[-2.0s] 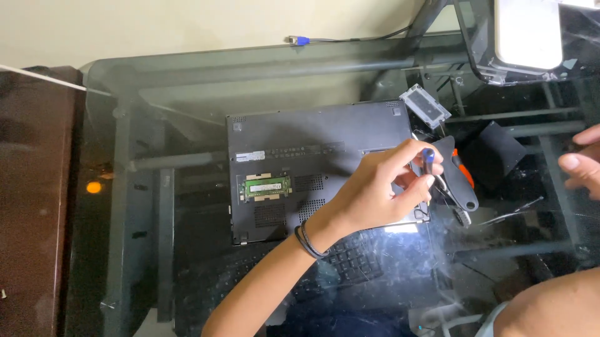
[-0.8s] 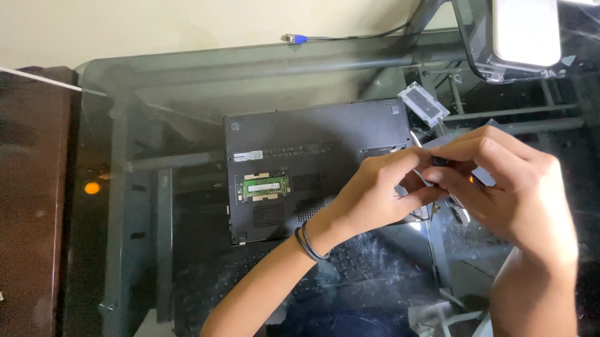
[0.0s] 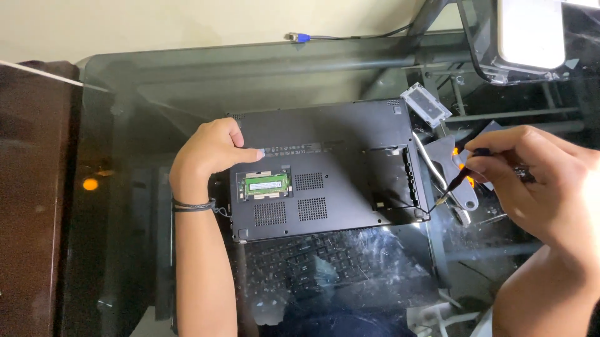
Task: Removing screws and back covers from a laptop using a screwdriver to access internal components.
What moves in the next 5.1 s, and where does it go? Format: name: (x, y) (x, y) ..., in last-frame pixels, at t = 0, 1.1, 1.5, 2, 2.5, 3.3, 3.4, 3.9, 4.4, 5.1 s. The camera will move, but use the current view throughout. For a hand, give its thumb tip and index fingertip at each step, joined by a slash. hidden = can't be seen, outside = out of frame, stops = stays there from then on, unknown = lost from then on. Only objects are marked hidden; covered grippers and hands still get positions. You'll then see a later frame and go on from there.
black screwdriver with blue cap: (457, 181) (459, 183) (459, 184) (466, 188) (471, 192) (478, 197) (478, 198) (480, 199) (485, 191) (424, 154)
left hand: (261, 154)/(238, 150) (261, 156)/(237, 112) (261, 156)/(238, 112) (260, 155)/(236, 112) (260, 155)/(237, 112) (260, 155)/(236, 112) (260, 154)/(236, 111) (260, 155)/(236, 112) (274, 155)/(257, 118) (327, 150)/(329, 158)
right hand: (476, 152)/(476, 149) (479, 156)/(474, 155) (483, 156)/(470, 161) (478, 169)/(479, 163) (479, 174)/(493, 173) (503, 193)/(494, 175) (488, 193)/(505, 174) (501, 185)/(509, 185) (520, 186)/(523, 176) (461, 137)/(469, 145)

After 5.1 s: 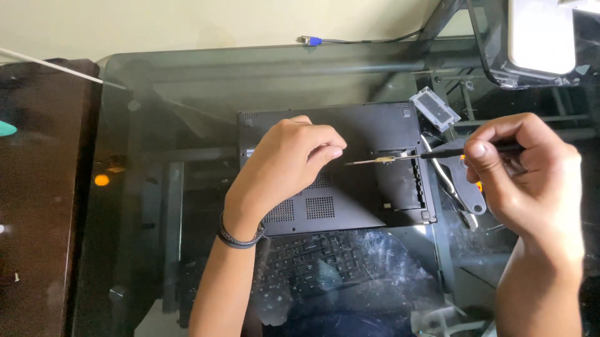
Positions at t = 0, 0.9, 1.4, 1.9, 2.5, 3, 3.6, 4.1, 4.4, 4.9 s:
black screwdriver with blue cap: (431, 155) (398, 163) (347, 205) (291, 193) (342, 152) (440, 141) (470, 130) (536, 163) (501, 119) (481, 128)
left hand: (336, 149)/(337, 158) (346, 163)/(353, 155) (254, 158)/(241, 126) (255, 158)/(237, 107) (245, 131)/(246, 113) (244, 131)/(245, 112) (244, 132)/(245, 112) (248, 133)/(240, 114) (299, 140)/(287, 104) (321, 157)/(302, 114)
right hand: (469, 139)/(477, 148) (430, 155)/(448, 154) (367, 210)/(369, 196) (309, 196)/(308, 189) (366, 141)/(366, 142) (466, 118)/(471, 120) (481, 107)/(484, 112) (556, 131)/(551, 136) (547, 108)/(543, 105) (505, 116)/(501, 114)

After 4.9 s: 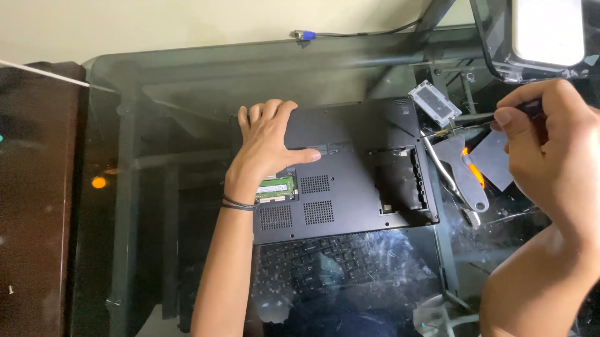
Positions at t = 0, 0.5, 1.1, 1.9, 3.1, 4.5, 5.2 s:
black screwdriver with blue cap: (483, 124) (474, 126) (470, 120) (473, 122) (444, 119) (456, 122) (464, 127)
right hand: (508, 111)/(504, 109) (504, 118)/(493, 113) (499, 113)/(495, 102) (508, 114)/(505, 100) (449, 104)/(437, 81) (463, 97)/(482, 88) (474, 105)/(495, 90)

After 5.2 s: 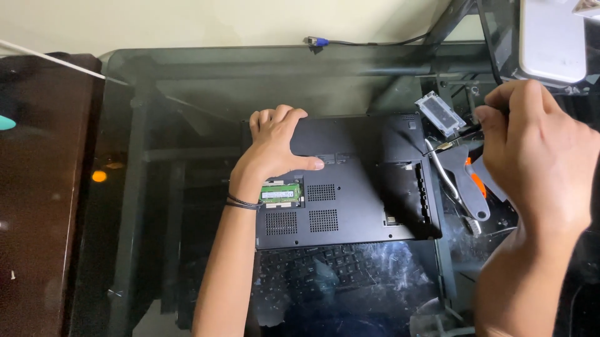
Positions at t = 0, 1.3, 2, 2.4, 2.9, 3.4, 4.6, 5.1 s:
black screwdriver with blue cap: (471, 136) (448, 127) (412, 139) (449, 111) (474, 106) (464, 117) (462, 120) (459, 119)
black laptop: (337, 180) (337, 180) (337, 180) (337, 180) (340, 185) (342, 207) stops
left hand: (322, 165)/(305, 121) (359, 150)/(362, 147) (383, 157)/(390, 138) (284, 123)/(271, 96) (326, 170)/(310, 124) (318, 191)/(312, 147) stops
right hand: (481, 115)/(501, 102) (496, 99)/(510, 102) (443, 122)/(453, 115) (473, 103)/(488, 94) (497, 99)/(512, 86) (486, 101)/(494, 90) (499, 115)/(491, 104) (472, 107)/(489, 103)

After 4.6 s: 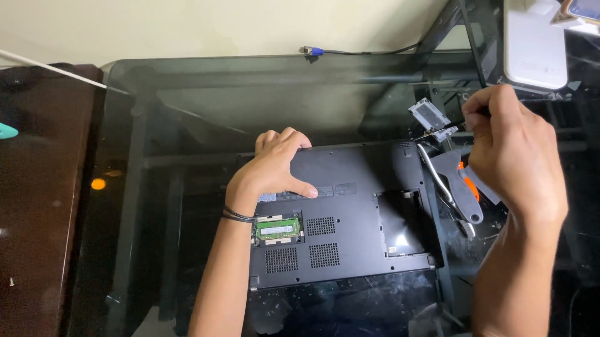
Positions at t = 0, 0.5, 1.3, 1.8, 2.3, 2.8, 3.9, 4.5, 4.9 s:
black screwdriver with blue cap: (451, 125) (449, 125) (450, 123) (452, 123) (454, 122) (457, 121) (456, 119) (455, 120) (469, 114)
black laptop: (336, 213) (336, 213) (336, 214) (336, 213) (335, 213) (336, 213) (330, 200) (332, 203) (333, 205)
left hand: (313, 196)/(307, 154) (314, 196)/(307, 154) (314, 196)/(307, 154) (313, 196)/(307, 154) (317, 209)/(312, 148) (380, 267)/(424, 241) (333, 177)/(326, 131) (311, 179)/(293, 144) (312, 181)/(292, 146)
right hand: (486, 120)/(478, 110) (460, 113)/(476, 109) (470, 109)/(482, 103) (477, 107)/(482, 102) (478, 119)/(484, 98) (470, 110)/(486, 104) (474, 105)/(483, 93) (473, 108)/(480, 97) (498, 108)/(504, 93)

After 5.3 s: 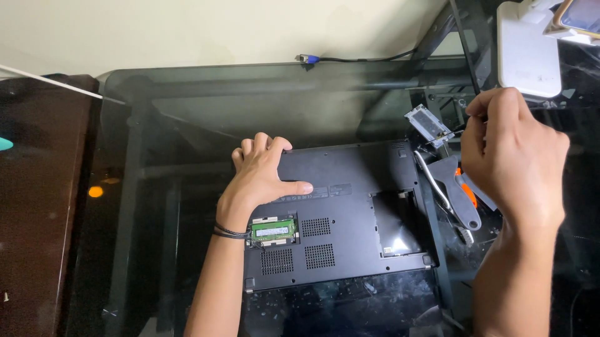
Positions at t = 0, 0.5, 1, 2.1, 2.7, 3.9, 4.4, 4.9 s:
black screwdriver with blue cap: (457, 129) (443, 136) (424, 128) (379, 131) (396, 133) (386, 119) (388, 120) (393, 119)
left hand: (309, 190)/(289, 155) (310, 190)/(289, 157) (327, 169)/(323, 140) (325, 147)/(321, 116) (264, 174)/(242, 158) stops
right hand: (482, 119)/(486, 110) (469, 124)/(466, 120) (462, 121)/(473, 118) (406, 127)/(414, 121) (425, 116)/(428, 117) (398, 99)/(404, 89) (403, 110)/(404, 96) (396, 105)/(415, 98)

